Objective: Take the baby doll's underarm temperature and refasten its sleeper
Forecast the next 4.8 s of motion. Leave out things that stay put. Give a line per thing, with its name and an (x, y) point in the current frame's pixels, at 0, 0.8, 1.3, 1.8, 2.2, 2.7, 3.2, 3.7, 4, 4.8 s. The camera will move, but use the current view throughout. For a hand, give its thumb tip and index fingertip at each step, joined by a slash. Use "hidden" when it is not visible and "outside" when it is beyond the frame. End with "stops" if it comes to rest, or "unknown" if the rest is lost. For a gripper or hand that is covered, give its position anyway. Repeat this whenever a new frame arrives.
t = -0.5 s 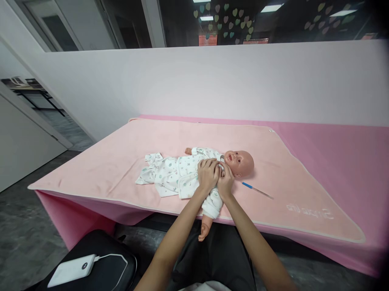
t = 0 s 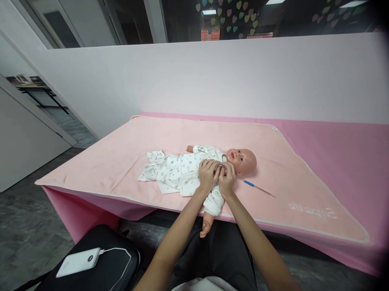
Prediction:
blue-capped pen-style thermometer: (259, 188) (259, 188) (259, 188) (259, 188) (259, 188) (259, 188) (259, 188) (259, 188) (257, 188) (220, 152)
white patterned baby sleeper: (185, 172) (185, 173) (184, 169) (183, 171) (183, 170) (183, 166) (183, 167) (183, 168) (190, 175) (195, 173)
left hand: (219, 167)/(222, 165) (214, 171)/(217, 165) (207, 171)/(209, 169) (206, 170)/(207, 167) (208, 171)/(208, 170) (195, 175)/(197, 173) (194, 174)/(196, 173) (195, 175)/(197, 174) (190, 158)/(193, 154) (205, 138)/(205, 138)
right hand: (224, 167)/(220, 164) (225, 167)/(220, 162) (213, 172)/(208, 166) (211, 170)/(208, 168) (212, 169)/(211, 168) (214, 170)/(212, 167) (198, 175)/(195, 171) (201, 174)/(197, 172) (255, 186)/(251, 179) (222, 150)/(220, 152)

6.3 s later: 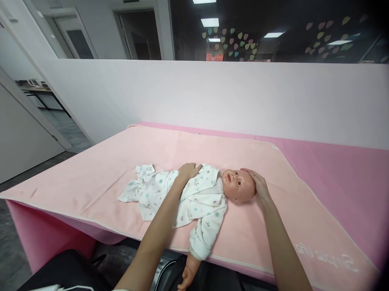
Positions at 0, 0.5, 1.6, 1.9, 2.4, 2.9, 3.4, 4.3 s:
left hand: (202, 165)/(196, 171) (201, 165)/(196, 174) (190, 165)/(188, 169) (189, 165)/(187, 170) (188, 162)/(186, 168) (187, 162)/(186, 170) (200, 163)/(203, 161) (200, 161)/(201, 161)
right hand: (248, 171)/(242, 170) (249, 170)/(241, 171) (249, 172)/(244, 172) (250, 173)/(245, 172) (255, 171)/(248, 168) (250, 172)/(244, 172) (249, 172)/(244, 172) (210, 172)/(204, 172)

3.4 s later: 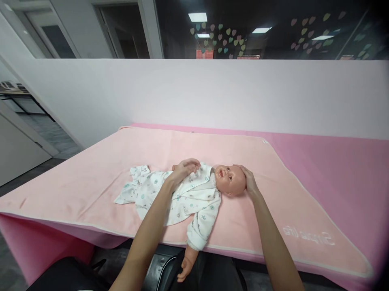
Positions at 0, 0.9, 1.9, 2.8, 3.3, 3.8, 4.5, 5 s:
white patterned baby sleeper: (181, 195) (176, 195) (176, 196) (176, 197) (175, 197) (175, 197) (167, 191) (164, 189)
left hand: (193, 161)/(197, 159) (194, 159)/(195, 159) (208, 177)/(210, 176) (207, 177)/(208, 176) (205, 184)/(208, 178) (203, 181)/(206, 182) (196, 187)/(201, 182) (185, 190)/(188, 187)
right hand: (241, 166)/(236, 167) (203, 169)/(198, 169) (263, 217)/(260, 218) (208, 181)/(206, 177) (209, 182)/(206, 179) (210, 183)/(207, 182) (208, 183)/(208, 179) (191, 189)/(183, 185)

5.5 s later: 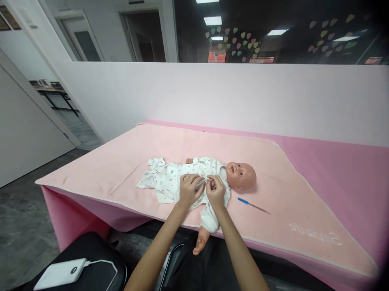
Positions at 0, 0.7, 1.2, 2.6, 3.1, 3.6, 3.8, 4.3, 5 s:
left hand: (203, 183)/(204, 180) (202, 182)/(204, 180) (203, 182)/(204, 178) (199, 184)/(204, 181) (199, 186)/(202, 181) (198, 184)/(200, 180) (198, 183)/(201, 180) (199, 184)/(203, 182) (191, 189)/(195, 182)

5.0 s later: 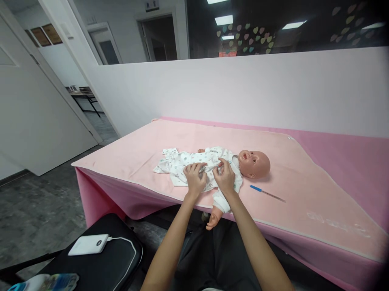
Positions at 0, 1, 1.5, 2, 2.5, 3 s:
right hand: (219, 167)/(219, 160) (208, 169)/(208, 170) stops

